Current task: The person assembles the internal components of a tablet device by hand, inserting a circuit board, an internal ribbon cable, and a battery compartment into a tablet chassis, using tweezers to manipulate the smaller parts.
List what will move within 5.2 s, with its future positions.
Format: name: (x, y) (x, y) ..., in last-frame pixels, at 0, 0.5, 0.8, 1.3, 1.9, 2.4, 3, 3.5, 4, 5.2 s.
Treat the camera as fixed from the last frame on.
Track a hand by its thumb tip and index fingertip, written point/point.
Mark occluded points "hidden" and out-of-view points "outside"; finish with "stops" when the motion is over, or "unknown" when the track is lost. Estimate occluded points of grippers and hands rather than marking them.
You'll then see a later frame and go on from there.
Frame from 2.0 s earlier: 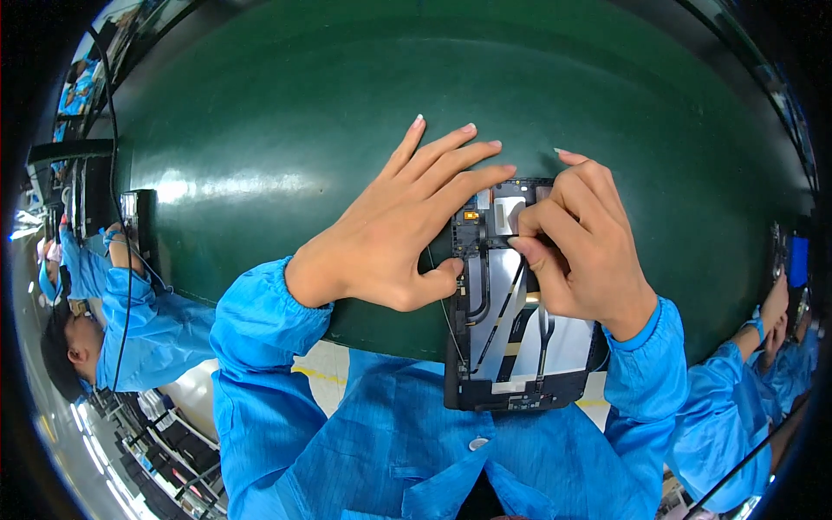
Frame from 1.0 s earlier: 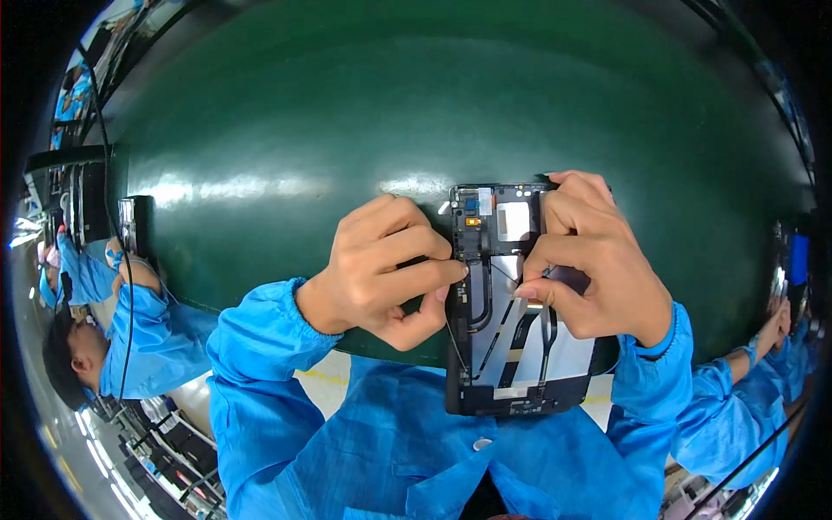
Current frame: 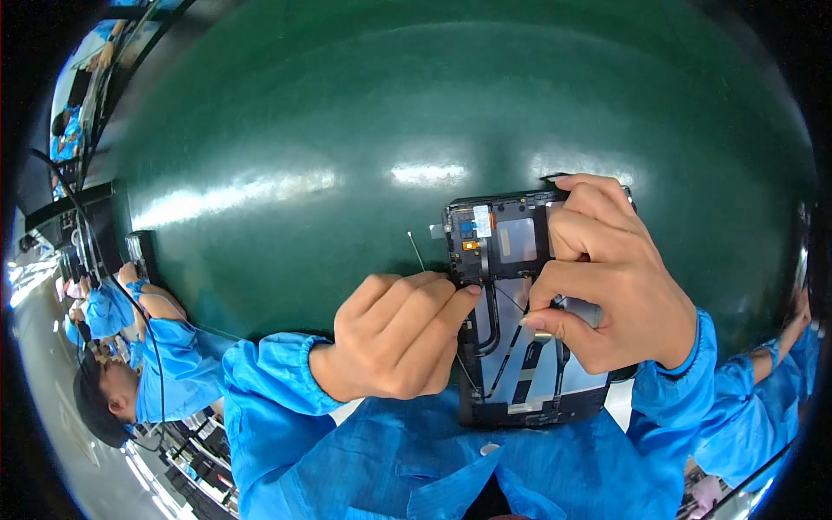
open black tablet chassis: (533, 316) (541, 332) (548, 342) (561, 342) (560, 342) (553, 336) (554, 341) (533, 330) (528, 335) (548, 326)
left hand: (439, 321)/(464, 288) (461, 319)/(467, 286) (476, 309)/(503, 293) (469, 412)/(503, 396) (527, 339)/(570, 292) (547, 327)/(584, 268) (543, 322)/(564, 265) (533, 313)/(559, 249) (528, 308)/(557, 260) (549, 308)/(595, 274)
right hand: (538, 327)/(555, 304) (600, 282)/(615, 279) (633, 263)/(642, 260) (627, 282)/(637, 274) (617, 272)/(631, 262) (617, 269)/(637, 260) (601, 262)/(619, 260) (567, 233)/(569, 223) (546, 234)/(547, 215) (607, 265)/(578, 182)

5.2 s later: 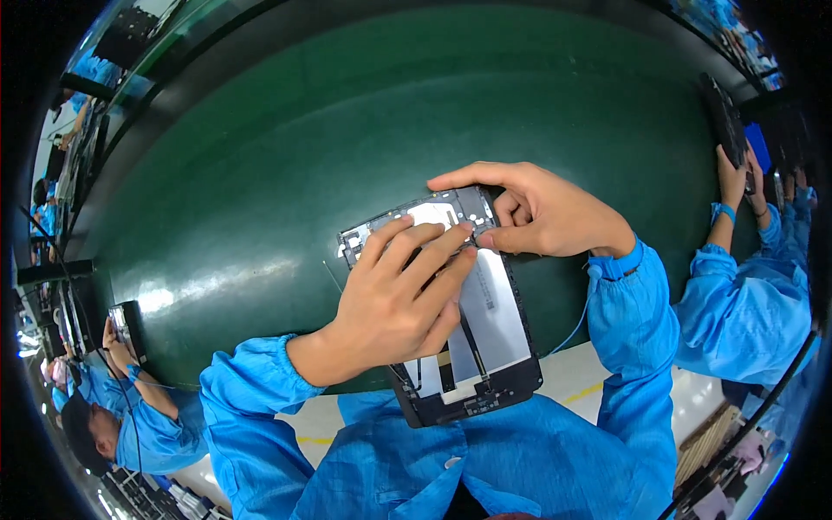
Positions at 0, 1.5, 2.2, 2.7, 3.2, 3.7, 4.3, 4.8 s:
open black tablet chassis: (445, 309) (442, 304) (444, 313) (443, 314) (444, 312) (469, 300) (473, 308) (479, 300)
left hand: (444, 296)/(467, 253) (440, 296)/(460, 264) (440, 306)/(469, 272) (441, 306)/(468, 274) (442, 300)/(464, 272) (467, 296)/(490, 258) (475, 305)/(495, 267) (481, 300)/(499, 264)
right hand: (483, 246)/(435, 190) (472, 228)/(432, 187) (450, 224)/(432, 212) (440, 225)/(428, 209) (492, 236)/(432, 187) (513, 229)/(456, 179) (506, 220)/(470, 197) (525, 203)/(530, 211)

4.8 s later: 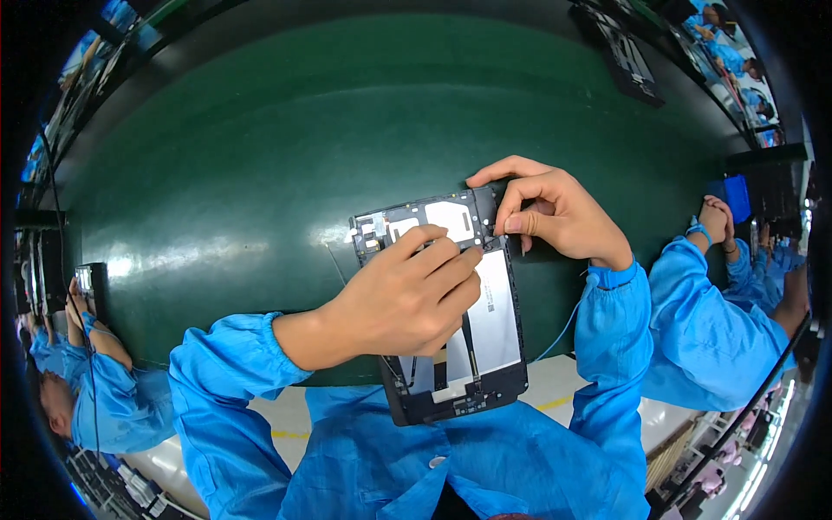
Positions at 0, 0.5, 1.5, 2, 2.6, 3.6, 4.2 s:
open black tablet chassis: (443, 309) (454, 305) (413, 311) stops
left hand: (445, 309)/(466, 278) (453, 305)/(483, 272) (411, 319)/(434, 295) (405, 326)/(413, 305) stops
right hand: (499, 224)/(503, 232) (511, 225)/(516, 231) (470, 235)/(473, 239) (443, 219)/(436, 223) (446, 221)/(440, 223) (444, 229)/(437, 228) (439, 228)/(432, 228)

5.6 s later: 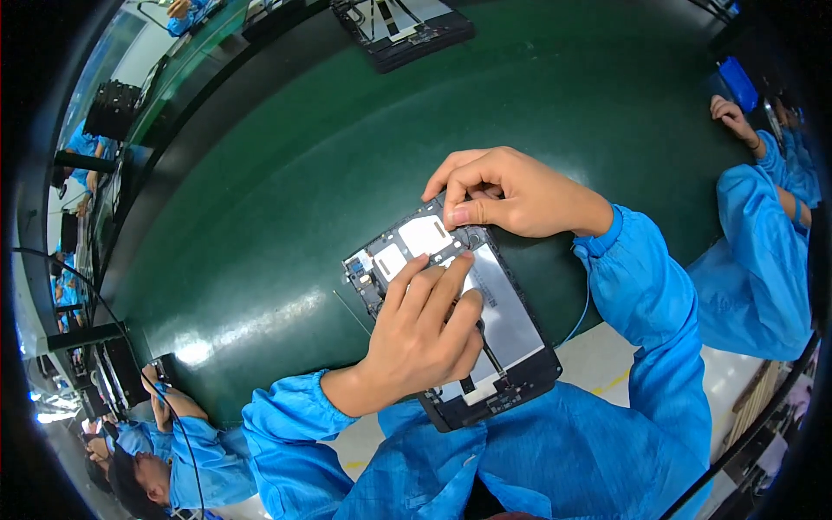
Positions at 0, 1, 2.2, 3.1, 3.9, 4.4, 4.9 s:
open black tablet chassis: (455, 316) (455, 315) (459, 316) (466, 306) (467, 296) (450, 325) (450, 325)
left hand: (465, 325)/(467, 297) (460, 321)/(481, 279) (471, 327)/(486, 276) (375, 321)/(344, 286) (373, 307)/(342, 260) (387, 339)/(342, 336) (396, 391)/(397, 395)
right hand: (449, 223)/(451, 224) (440, 232)/(422, 226) (484, 242)/(415, 216) (450, 214)/(425, 195) (449, 195)/(422, 172) (441, 343)/(425, 319) (449, 360)/(444, 359)

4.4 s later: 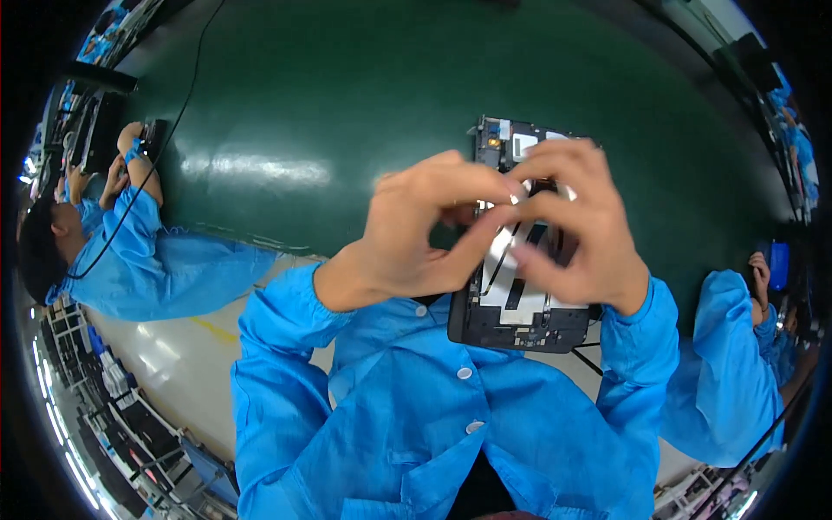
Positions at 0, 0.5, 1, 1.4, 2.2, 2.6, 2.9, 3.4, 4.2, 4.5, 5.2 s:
open black tablet chassis: (530, 237) (530, 237) (531, 238) (536, 227) (541, 222) (538, 214) (542, 210) (541, 201) (529, 201) (535, 183) (538, 162)
left hand: (488, 206)/(484, 161) (439, 270)/(453, 270) (445, 297)/(460, 286) (447, 286)/(463, 273) (445, 254)/(466, 243) (447, 251)/(467, 239) (446, 248)/(469, 237) (449, 248)/(466, 237) (454, 242)/(476, 229) (450, 229)/(473, 216) (442, 201)/(475, 180)
right hand: (521, 245)/(524, 214) (506, 270)/(505, 266) (490, 262)/(492, 250) (493, 249)/(489, 239) (498, 242)/(492, 223) (500, 232)/(489, 214) (494, 232)/(489, 215) (494, 232)/(487, 215) (500, 192)/(488, 175) (499, 191)/(491, 175) (507, 177)/(499, 159)

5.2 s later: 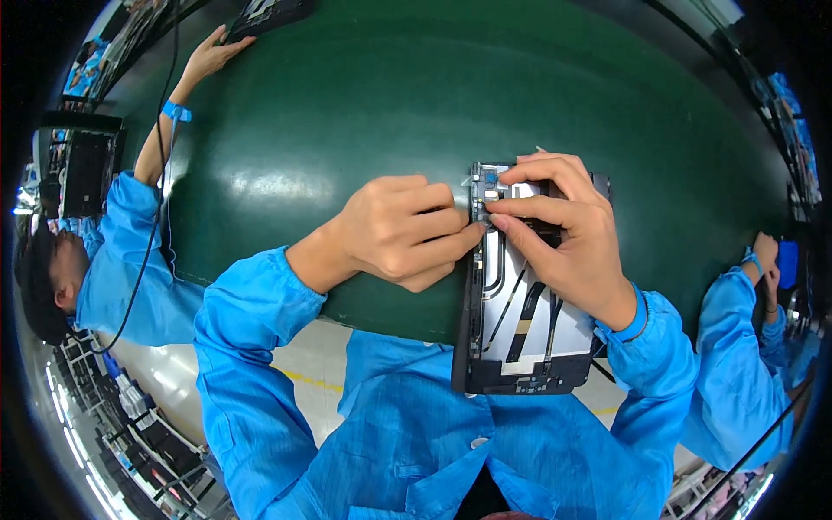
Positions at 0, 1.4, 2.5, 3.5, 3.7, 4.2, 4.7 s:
open black tablet chassis: (532, 281) (684, 132) outside stops
left hand: (440, 249)/(473, 228) (525, 256)/(574, 239) (535, 59)/(547, 48) (535, 56)/(529, 39) stops
right hand: (505, 222)/(497, 206) (652, 113)/(656, 93) (619, 131)/(612, 121) stops

